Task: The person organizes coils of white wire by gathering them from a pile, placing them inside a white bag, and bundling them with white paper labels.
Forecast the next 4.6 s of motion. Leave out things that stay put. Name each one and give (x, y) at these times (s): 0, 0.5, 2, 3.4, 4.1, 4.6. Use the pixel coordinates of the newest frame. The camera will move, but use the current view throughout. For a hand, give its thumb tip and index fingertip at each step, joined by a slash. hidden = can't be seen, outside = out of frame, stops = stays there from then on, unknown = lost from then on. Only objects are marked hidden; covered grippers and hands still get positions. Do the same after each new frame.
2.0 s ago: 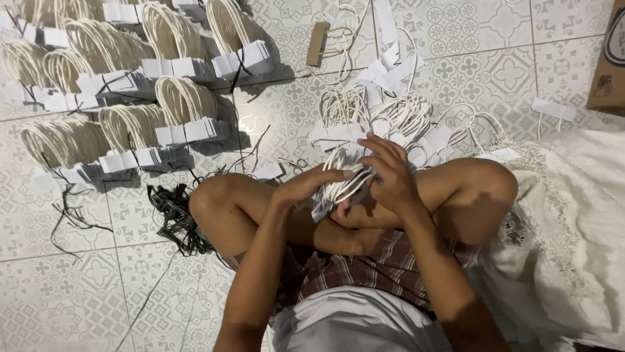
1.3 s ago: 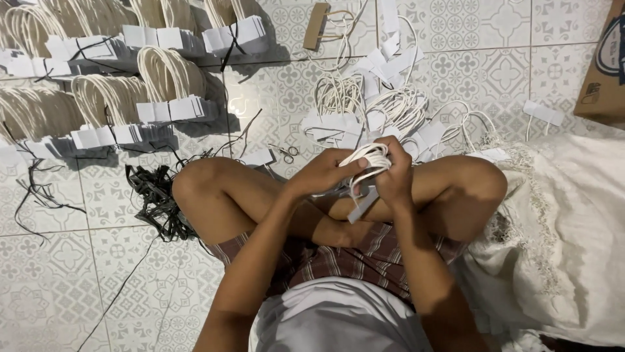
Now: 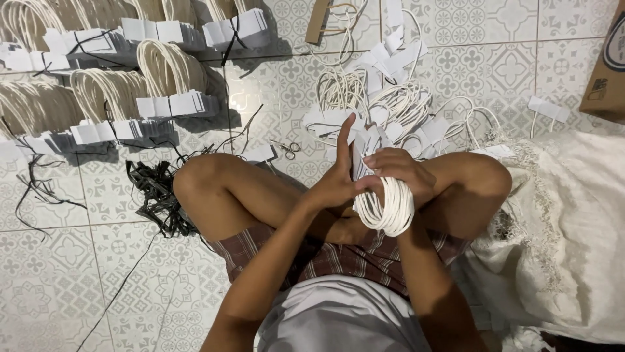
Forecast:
bundle of white cord handles with paper tabs: (379, 191) (362, 198) (343, 173) (346, 178) (388, 171) (341, 173)
left hand: (377, 176)/(346, 114) (364, 199)/(356, 129) (340, 150)/(319, 115) (335, 155)/(320, 119) (278, 124)/(264, 108) (339, 138)/(335, 114)
right hand: (356, 173)/(373, 172) (335, 210)/(339, 209) (358, 155)/(362, 142) (352, 163)/(343, 170) (364, 147)/(360, 144) (345, 166)/(338, 165)

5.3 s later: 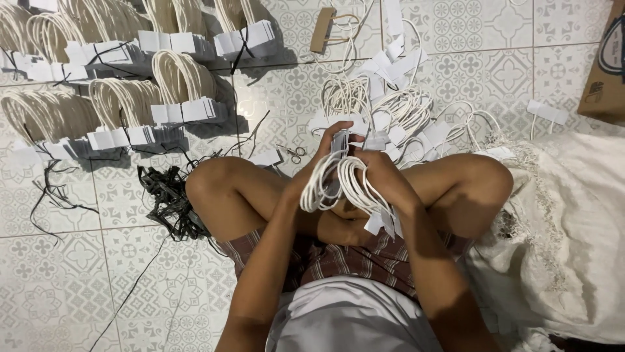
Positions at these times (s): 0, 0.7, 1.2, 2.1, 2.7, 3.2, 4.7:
bundle of white cord handles with paper tabs: (344, 179) (338, 175) (376, 175) (360, 173) (342, 179) stops
left hand: (345, 169)/(346, 121) (336, 144)/(330, 125) (368, 162)/(360, 141) (369, 163)/(369, 141) (356, 175)/(351, 117) (354, 172)/(345, 119) (369, 168)/(346, 129)
right hand: (353, 173)/(344, 173) (357, 180)/(354, 157) (370, 162)/(381, 135) (359, 151)/(377, 126) (331, 169)/(351, 129) (338, 169)/(365, 129) (378, 156)/(390, 120)

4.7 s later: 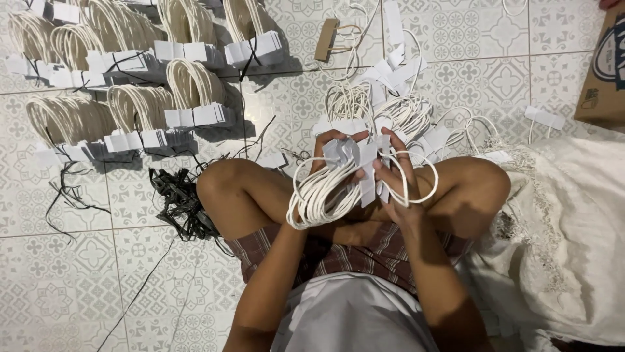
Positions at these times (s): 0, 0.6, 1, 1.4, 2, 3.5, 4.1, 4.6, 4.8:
bundle of white cord handles with paper tabs: (340, 181) (339, 179) (336, 184) (339, 187) (339, 184) (336, 193) (348, 197) stops
left hand: (365, 174)/(343, 137) (360, 163)/(337, 136) (359, 174)/(339, 135) (363, 189)/(348, 138) (329, 142)/(334, 125) (347, 162)/(341, 149) (359, 187)/(353, 153) (371, 191)/(364, 150) (377, 177)/(368, 138)
right hand: (373, 162)/(385, 128) (387, 146)/(400, 121) (346, 184)/(357, 132) (347, 198)/(354, 142) (352, 182)/(360, 131) (343, 186)/(343, 146) (347, 179)/(354, 149) (351, 175)/(368, 136) (343, 182)/(365, 131)

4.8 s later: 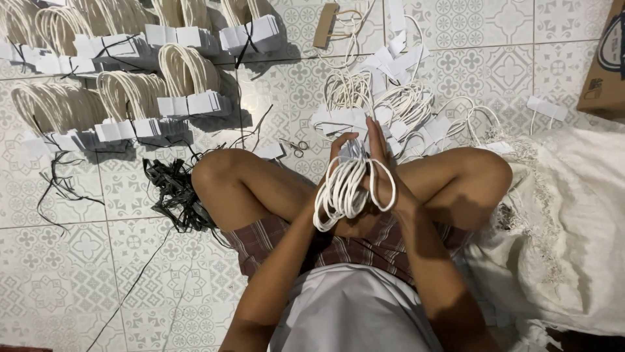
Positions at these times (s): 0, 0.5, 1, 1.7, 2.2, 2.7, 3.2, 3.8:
bundle of white cord handles with paper tabs: (349, 183) (332, 169) (335, 168) (359, 161) (361, 168) (346, 153) (359, 172) (358, 174)
left hand: (379, 163)/(371, 122) (361, 155)/(346, 120) (345, 149)/(337, 134) (340, 160)/(326, 117) (328, 173)/(342, 117) (362, 153)/(346, 113) (346, 159)/(355, 127) (365, 175)/(362, 130)
right hand: (344, 167)/(367, 115) (340, 188)/(336, 177) (326, 204)/(330, 196) (405, 155)/(412, 173) (408, 143)/(412, 162) (357, 213)/(389, 127) (346, 218)/(369, 132) (350, 218)/(370, 134)

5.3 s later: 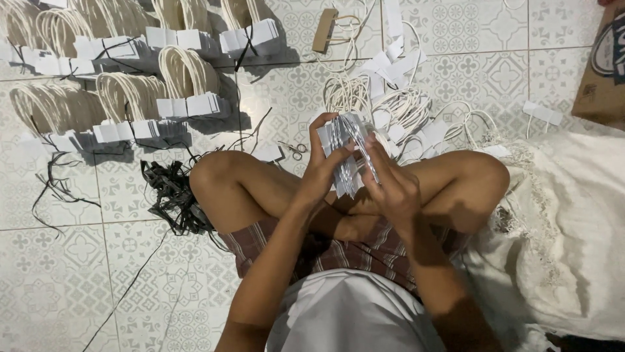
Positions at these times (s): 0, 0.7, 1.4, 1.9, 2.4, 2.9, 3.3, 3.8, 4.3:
bundle of white cord handles with paper tabs: (346, 152) (345, 154) (345, 164) (338, 171) (333, 168) (334, 156) (361, 129) (348, 141) (359, 130)
left hand: (356, 146)/(338, 118) (355, 156)/(340, 115) (355, 206)/(353, 154) (330, 208)/(344, 171) (316, 160)/(319, 157) (325, 159)/(316, 143) (347, 150)/(329, 113) (342, 166)/(341, 146) (355, 156)/(350, 136)
right hand: (373, 161)/(368, 146) (357, 173)/(359, 153) (349, 201)/(368, 192) (339, 210)/(353, 191) (324, 196)/(331, 179) (346, 183)/(333, 181) (350, 157)/(361, 135) (349, 164)/(361, 141) (349, 155)/(357, 143)

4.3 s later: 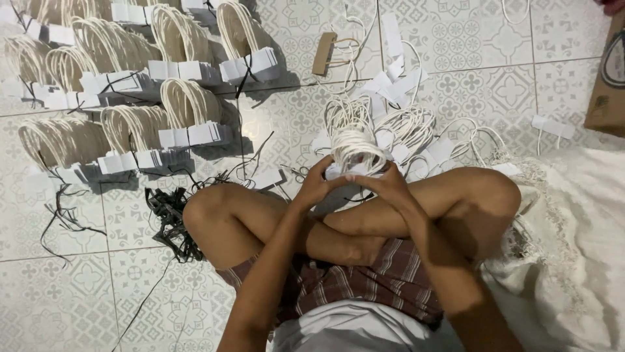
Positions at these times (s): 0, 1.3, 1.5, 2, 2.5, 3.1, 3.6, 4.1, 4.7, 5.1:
bundle of white cord handles with paper tabs: (355, 154) (358, 152) (350, 154) (255, 114) (265, 100) (268, 98) (277, 104) (325, 135) (321, 138) (314, 135)
small bunch of white cord handles with paper tabs: hidden hidden hidden (341, 119) (341, 119) (340, 121) (374, 139) (365, 160) (363, 163) (365, 157)
left hand: (352, 180)/(347, 160) (362, 176)/(348, 170) (344, 175)/(344, 159) (255, 117)/(259, 120) (253, 96)/(263, 110) (258, 90)/(268, 103) (269, 100)/(278, 109) (320, 148)/(314, 137) (328, 144)/(309, 130) (313, 141)/(300, 133)
right hand: (346, 179)/(355, 166) (346, 164)/(368, 163) (350, 176)/(359, 188) (340, 164)/(336, 162) (334, 113)/(335, 111) (334, 103)/(345, 101) (397, 114)/(395, 112) (375, 134)/(377, 135) (377, 133)/(377, 136) (375, 132)/(394, 114)

